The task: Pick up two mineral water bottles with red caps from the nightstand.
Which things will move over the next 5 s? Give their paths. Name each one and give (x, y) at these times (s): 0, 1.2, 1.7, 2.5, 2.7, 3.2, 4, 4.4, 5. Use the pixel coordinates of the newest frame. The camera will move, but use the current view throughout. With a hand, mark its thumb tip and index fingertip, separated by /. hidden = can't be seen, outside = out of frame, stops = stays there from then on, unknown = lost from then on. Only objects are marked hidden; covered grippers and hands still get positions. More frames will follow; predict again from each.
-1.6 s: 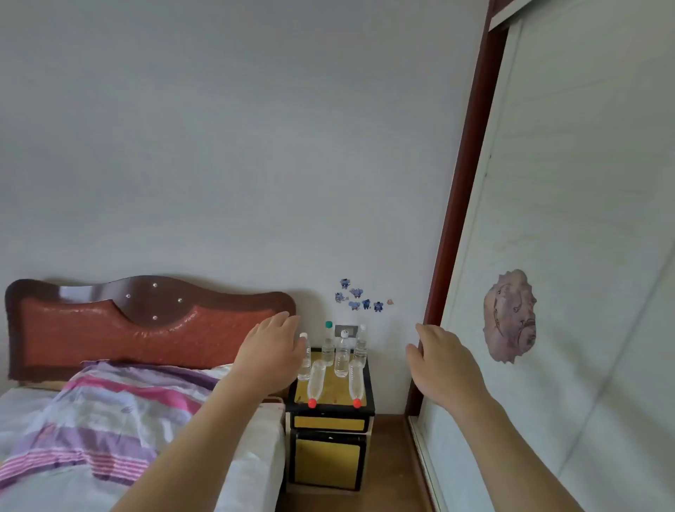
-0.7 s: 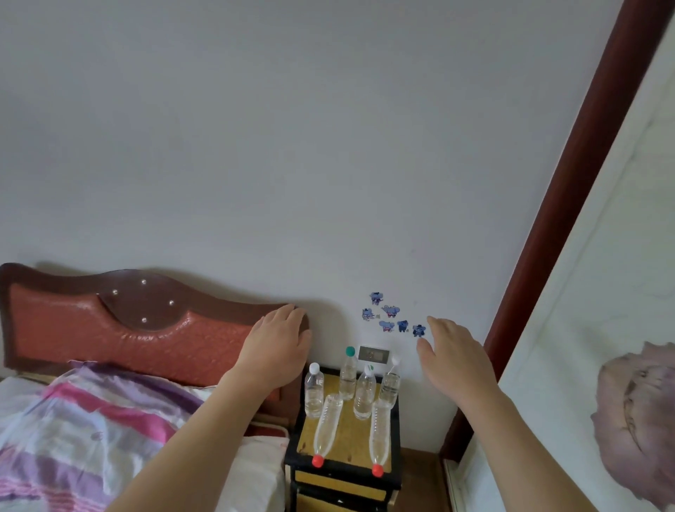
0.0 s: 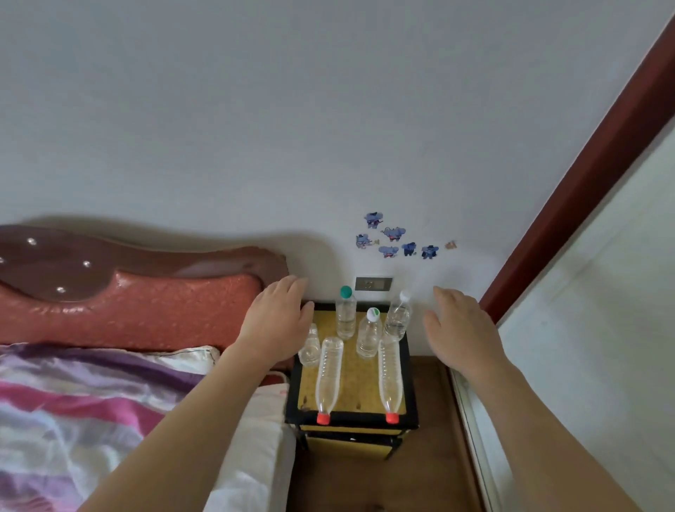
clear water bottle with red cap: (329, 378) (329, 378) (330, 374) (332, 367) (335, 361) (338, 358) (337, 361) (335, 364) (335, 355)
clear water bottle with red cap: (390, 378) (390, 378) (392, 379) (393, 374) (391, 368) (391, 360) (394, 366) (394, 366) (396, 359)
left hand: (309, 299)/(306, 278) (325, 378)/(320, 359) (336, 408)/(322, 378) (323, 387)/(319, 369) (326, 365)/(325, 355) (341, 348)/(338, 340) (344, 353)/(339, 341) (349, 372)/(331, 349) (346, 365)/(334, 343)
right hand: (428, 304)/(434, 287) (384, 409)/(401, 395) (386, 411)/(404, 394) (396, 391)/(407, 384) (394, 373)/(404, 370) (389, 351)/(397, 349) (382, 373)/(393, 355) (382, 374)/(393, 356) (383, 369)/(394, 348)

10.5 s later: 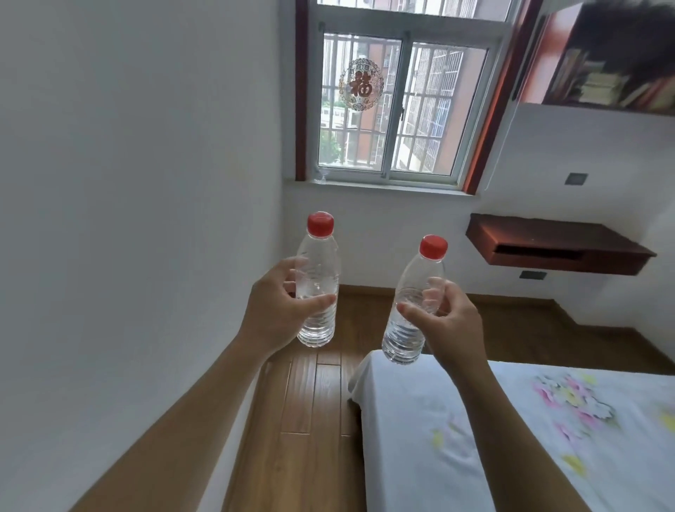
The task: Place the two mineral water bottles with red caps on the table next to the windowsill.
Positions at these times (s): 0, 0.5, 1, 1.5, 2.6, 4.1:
clear water bottle with red cap: (317, 282) (345, 198) (382, 166) (410, 159) (506, 162) (513, 203)
clear water bottle with red cap: (415, 302) (403, 215) (423, 177) (439, 169) (532, 169) (526, 214)
left hand: (334, 296)/(311, 258) (353, 214)/(345, 194) (388, 176)/(381, 168) (414, 167)/(412, 158) (509, 169)/(506, 163) (512, 212)/(506, 205)
right hand: (401, 301)/(423, 278) (397, 217)/(417, 208) (419, 181)/(433, 174) (436, 171)/(451, 169) (527, 173)/(539, 169) (525, 215)/(526, 211)

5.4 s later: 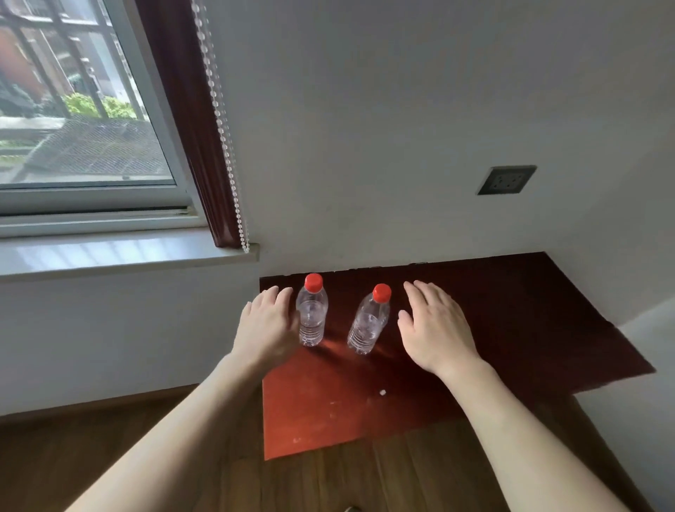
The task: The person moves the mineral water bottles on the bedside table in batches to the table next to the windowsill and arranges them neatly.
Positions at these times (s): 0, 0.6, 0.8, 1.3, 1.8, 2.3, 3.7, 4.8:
left hand: (296, 310)/(289, 306) (245, 286)/(240, 263) (188, 293)/(179, 255) outside unknown
right hand: (404, 307)/(409, 279) (400, 280)/(406, 246) (358, 260)/(363, 219) outside outside unknown

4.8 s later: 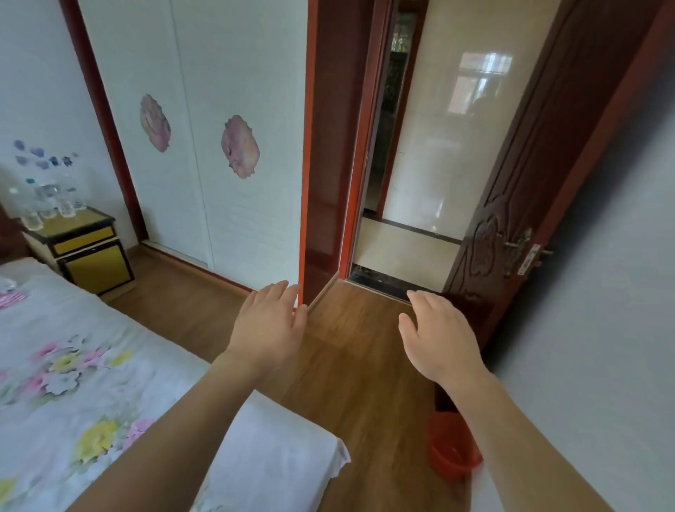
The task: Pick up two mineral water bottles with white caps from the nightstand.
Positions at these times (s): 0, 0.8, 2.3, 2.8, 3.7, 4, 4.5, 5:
left hand: (307, 303)/(300, 286) (317, 202)/(306, 199) (115, 143)/(104, 142) (59, 134)/(50, 134) (2, 146)/outside (8, 165)/outside (30, 197)/(7, 192) (32, 199)/(21, 194)
right hand: (400, 312)/(405, 290) (362, 191)/(358, 183) (157, 136)/(151, 133) (106, 129)/(103, 128) (44, 139)/(43, 138) (44, 157)/(43, 156) (53, 175)/(52, 175) (52, 188)/(58, 185)

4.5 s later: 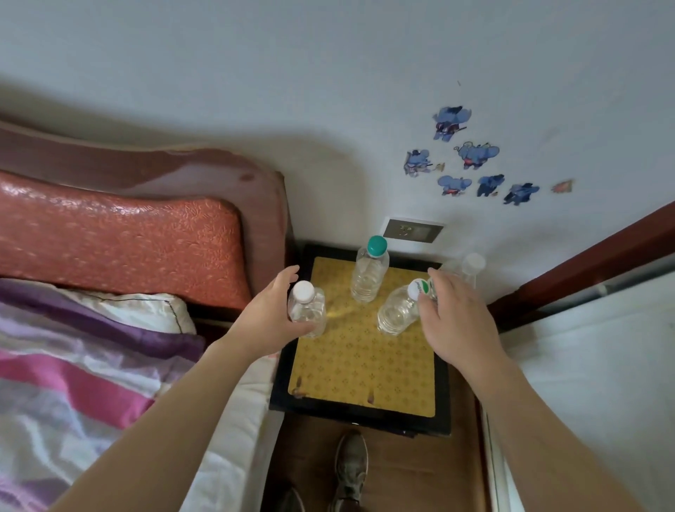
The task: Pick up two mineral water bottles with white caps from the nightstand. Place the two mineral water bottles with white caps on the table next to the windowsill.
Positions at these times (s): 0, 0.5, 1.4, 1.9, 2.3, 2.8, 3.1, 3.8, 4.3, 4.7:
clear water bottle with plain white cap: (307, 309) (314, 309) (288, 301) (131, 269) hidden hidden hidden hidden hidden hidden
clear water bottle with green-marked white cap: (402, 308) (404, 307) (400, 294) (413, 242) hidden hidden hidden hidden hidden hidden
left hand: (318, 326)/(298, 265) (322, 320)/(319, 283) (300, 324)/(290, 268) (49, 347)/outside unknown
right hand: (423, 290)/(429, 266) (391, 311)/(420, 282) (388, 305)/(413, 267) (414, 275)/(553, 45) unknown

